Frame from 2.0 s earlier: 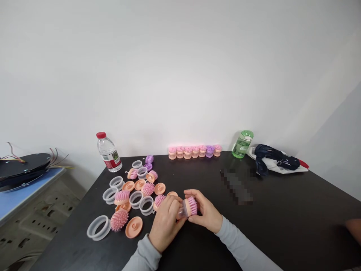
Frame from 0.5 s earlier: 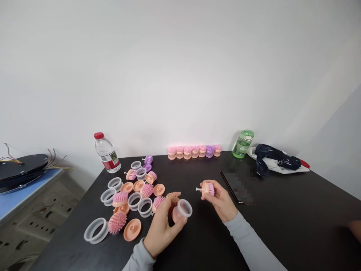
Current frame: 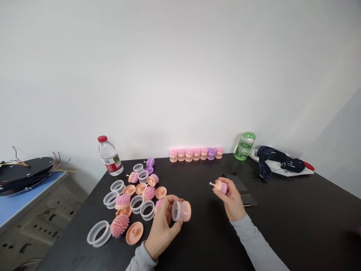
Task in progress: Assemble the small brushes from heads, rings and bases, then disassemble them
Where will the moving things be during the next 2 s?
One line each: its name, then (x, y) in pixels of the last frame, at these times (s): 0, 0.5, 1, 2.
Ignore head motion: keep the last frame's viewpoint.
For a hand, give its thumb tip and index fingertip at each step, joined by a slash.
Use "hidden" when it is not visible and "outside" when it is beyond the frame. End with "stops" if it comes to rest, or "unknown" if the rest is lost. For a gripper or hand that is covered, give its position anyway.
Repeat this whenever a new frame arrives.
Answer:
pink bristle brush head: (221, 187) (198, 203) (199, 195) (199, 197)
peach brush base: (186, 211) (187, 210) (189, 210) (200, 208)
right hand: (214, 191)/(218, 181) (197, 212)/(192, 195) (190, 226)/(186, 200) (201, 213)/(198, 203)

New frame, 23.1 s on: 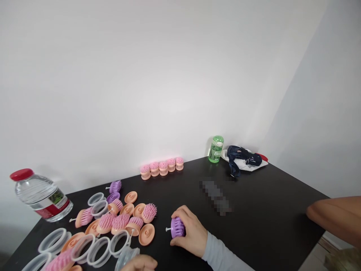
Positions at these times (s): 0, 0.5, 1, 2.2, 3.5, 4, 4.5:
purple bristle brush head: (177, 227) (166, 227) (167, 233) (167, 233) hidden (152, 244) hidden
purple brush base: hidden hidden (162, 264) (175, 230) (161, 228) stops
pink bristle brush head: (179, 160) (179, 160) (179, 160) (179, 160) (177, 163) (177, 188) (167, 240)
clear plastic ring: (179, 165) (179, 165) (179, 165) (179, 165) (177, 167) (172, 192) (158, 250)
peach brush base: (179, 168) (179, 168) (179, 168) (179, 168) (177, 170) (169, 194) hidden
right hand: (169, 251)/(171, 222) outside/(160, 240) outside/(159, 252) (183, 238)/(179, 231) (173, 163)/(176, 158) (175, 189)/(180, 179) (165, 244)/(163, 229)

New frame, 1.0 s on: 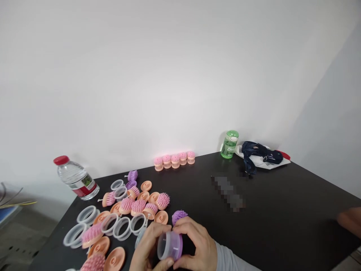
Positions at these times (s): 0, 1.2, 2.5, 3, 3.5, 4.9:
purple bristle brush head: (180, 218) (180, 218) hidden (166, 228) hidden hidden
purple brush base: (177, 245) (187, 218) (174, 215) stops
pink bristle brush head: (191, 155) (191, 155) (188, 156) (189, 180) (181, 225) (182, 229)
clear plastic ring: (191, 159) (191, 159) (188, 161) (184, 183) (172, 233) (173, 233)
peach brush base: (191, 162) (191, 162) (188, 163) (181, 185) hidden hidden
right hand: outside/(173, 235) (194, 226)/(191, 220) (185, 156)/(187, 152) (186, 181)/(191, 172) (178, 229)/(176, 216) (178, 248)/(176, 219)

